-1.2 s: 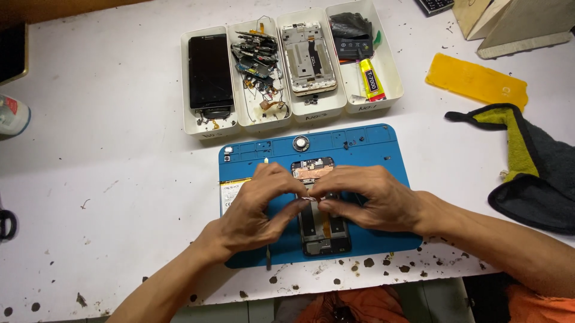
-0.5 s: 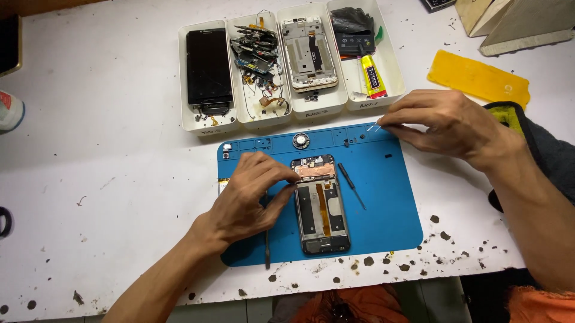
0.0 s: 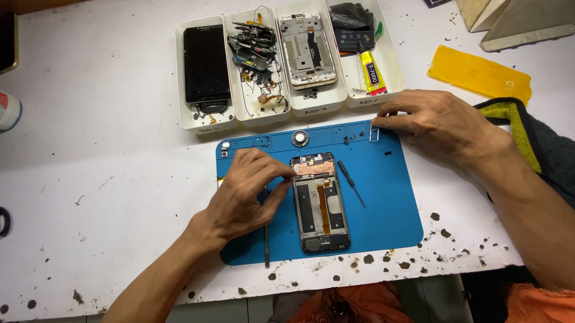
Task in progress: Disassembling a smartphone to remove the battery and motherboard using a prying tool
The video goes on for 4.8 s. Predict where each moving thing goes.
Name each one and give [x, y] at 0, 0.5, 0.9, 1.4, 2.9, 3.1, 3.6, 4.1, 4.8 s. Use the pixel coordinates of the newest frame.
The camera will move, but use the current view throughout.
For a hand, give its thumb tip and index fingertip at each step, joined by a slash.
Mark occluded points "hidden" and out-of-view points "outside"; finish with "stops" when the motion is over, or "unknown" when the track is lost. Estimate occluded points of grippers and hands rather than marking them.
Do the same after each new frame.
left hand: [290, 183]/[292, 179] [289, 182]/[290, 174] [286, 180]/[292, 170] [291, 184]/[294, 168] [301, 207]/[306, 205] [300, 209]/[304, 207] stops
right hand: [396, 125]/[374, 120] [383, 152]/[371, 110] [382, 145]/[368, 109] [367, 157]/[355, 139] [328, 172]/[322, 147] [330, 170]/[324, 147] [331, 166]/[323, 149] [333, 166]/[325, 152] [334, 164]/[326, 153]

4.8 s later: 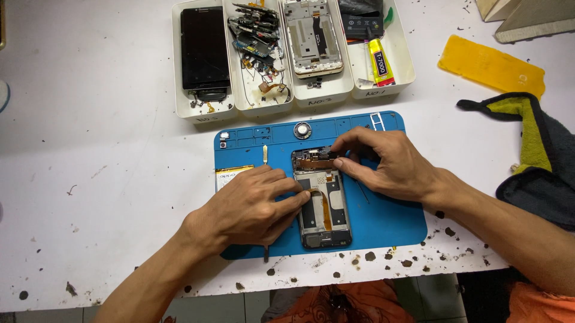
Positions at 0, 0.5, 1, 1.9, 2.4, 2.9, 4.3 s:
phone motherboard with copper shielding: [315, 161] [317, 153] [320, 157] [327, 161] [326, 168] [325, 163] [326, 162]
left hand: [297, 205]/[304, 201] [301, 196]/[308, 193] [305, 169]/[301, 134] [316, 170]/[318, 156] [314, 165]/[315, 158] [297, 150]/[309, 141] [308, 165]/[313, 155]
right hand: [338, 158]/[330, 147] [342, 152]/[338, 139] [344, 158]/[337, 130] [341, 171]/[335, 147] [338, 178]/[332, 155] [342, 171]/[337, 149] [349, 163]/[336, 151]

